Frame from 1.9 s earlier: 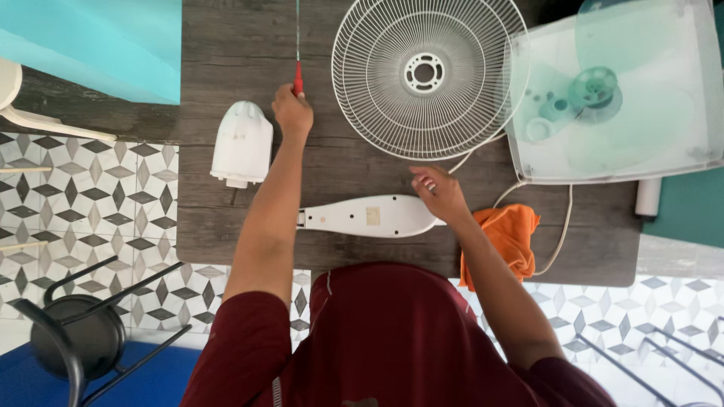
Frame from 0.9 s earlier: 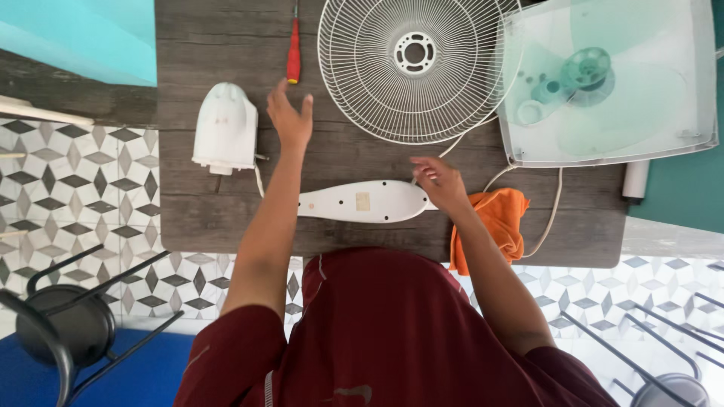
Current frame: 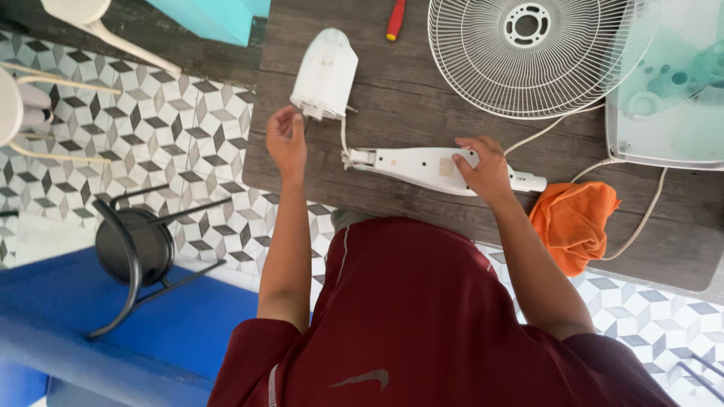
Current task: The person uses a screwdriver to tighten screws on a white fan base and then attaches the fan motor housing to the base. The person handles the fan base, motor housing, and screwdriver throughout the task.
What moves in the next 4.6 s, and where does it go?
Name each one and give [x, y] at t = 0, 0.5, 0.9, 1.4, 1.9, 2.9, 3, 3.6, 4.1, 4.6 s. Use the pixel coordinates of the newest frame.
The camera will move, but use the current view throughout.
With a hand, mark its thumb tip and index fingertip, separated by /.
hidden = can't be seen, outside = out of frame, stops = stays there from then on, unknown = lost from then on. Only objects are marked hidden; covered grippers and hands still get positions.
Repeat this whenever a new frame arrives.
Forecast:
white fan motor housing: [326, 75] [326, 75] [343, 83] [333, 97] [333, 130] [314, 71] [320, 39] outside outside outside
white fan base column with cord: [443, 170] [457, 178] [458, 179] [482, 176] [470, 176] [458, 145] [464, 137] [474, 128] [471, 141] [467, 137]
left hand: [297, 117]/[290, 110] [318, 99]/[302, 95] [346, 92]/[335, 91] [326, 106]/[330, 106] [314, 153]/[331, 135] [275, 107]/[307, 74] [273, 80]/[308, 37] [303, 15]/outside [296, 38]/outside [288, 31]/outside
right hand: [455, 157]/[457, 142] [404, 186]/[418, 152] [413, 191]/[419, 148] [438, 185]/[448, 147] [410, 193]/[414, 149] [446, 170]/[469, 127] [449, 164]/[476, 124] [455, 144]/[503, 103] [447, 150]/[486, 129] [448, 147]/[478, 107]

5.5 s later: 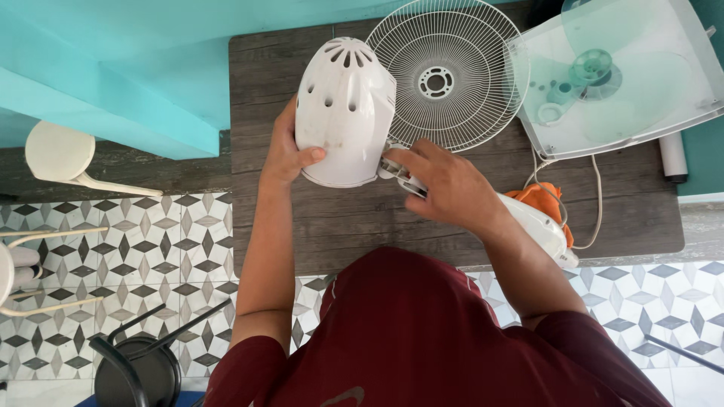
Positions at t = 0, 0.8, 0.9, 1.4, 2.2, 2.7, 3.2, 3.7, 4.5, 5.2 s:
white fan motor housing: [345, 113] [339, 128] [338, 130] [342, 132] [322, 151] [316, 167] [324, 174] [312, 193] [314, 193] [345, 182]
white fan base column with cord: [498, 211] [475, 212] [477, 215] [492, 211] [489, 197] [468, 196] [450, 215] [436, 200] [428, 187] [461, 191]
left hand: [322, 153]/[318, 87] [313, 179]/[312, 88] [312, 180]/[312, 88] [316, 180]/[320, 93] [300, 192]/[299, 119] [296, 203]/[298, 136] [305, 188]/[304, 148] [292, 194]/[300, 192] [297, 191]/[306, 197] [335, 178]/[334, 180]
right hand: [414, 197]/[392, 156] [420, 194]/[424, 148] [421, 194]/[423, 149] [418, 198]/[417, 152] [398, 201]/[381, 163] [391, 206]/[370, 158] [382, 214]/[358, 179] [362, 220]/[344, 201] [357, 212]/[345, 190] [404, 209]/[396, 185]

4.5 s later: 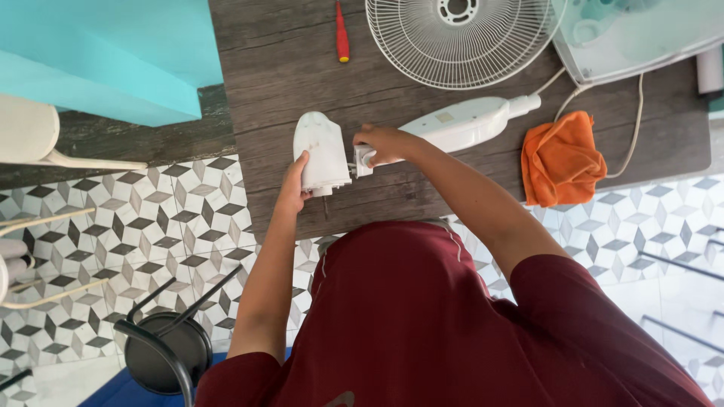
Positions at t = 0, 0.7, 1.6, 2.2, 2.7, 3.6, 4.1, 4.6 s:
white fan motor housing: [321, 153] [355, 136] [347, 139] [348, 156] [346, 147] [335, 142] [350, 139] [355, 148]
white fan base column with cord: [448, 130] [485, 131] [477, 123] [476, 124] [475, 124] [527, 112] [521, 108] [512, 120]
left hand: [304, 153]/[312, 158] [345, 133]/[341, 135] [338, 140]/[322, 141] [318, 132]/[333, 163] [312, 131]/[323, 161] [300, 131]/[310, 121] [330, 142]/[316, 113] [336, 151]/[320, 108]
right hand: [372, 168]/[356, 145] [423, 158]/[411, 133] [425, 155]/[403, 124] [428, 155]/[398, 127] [425, 151]/[399, 127] [424, 145]/[418, 119] [428, 141]/[417, 123] [428, 143]/[411, 125]

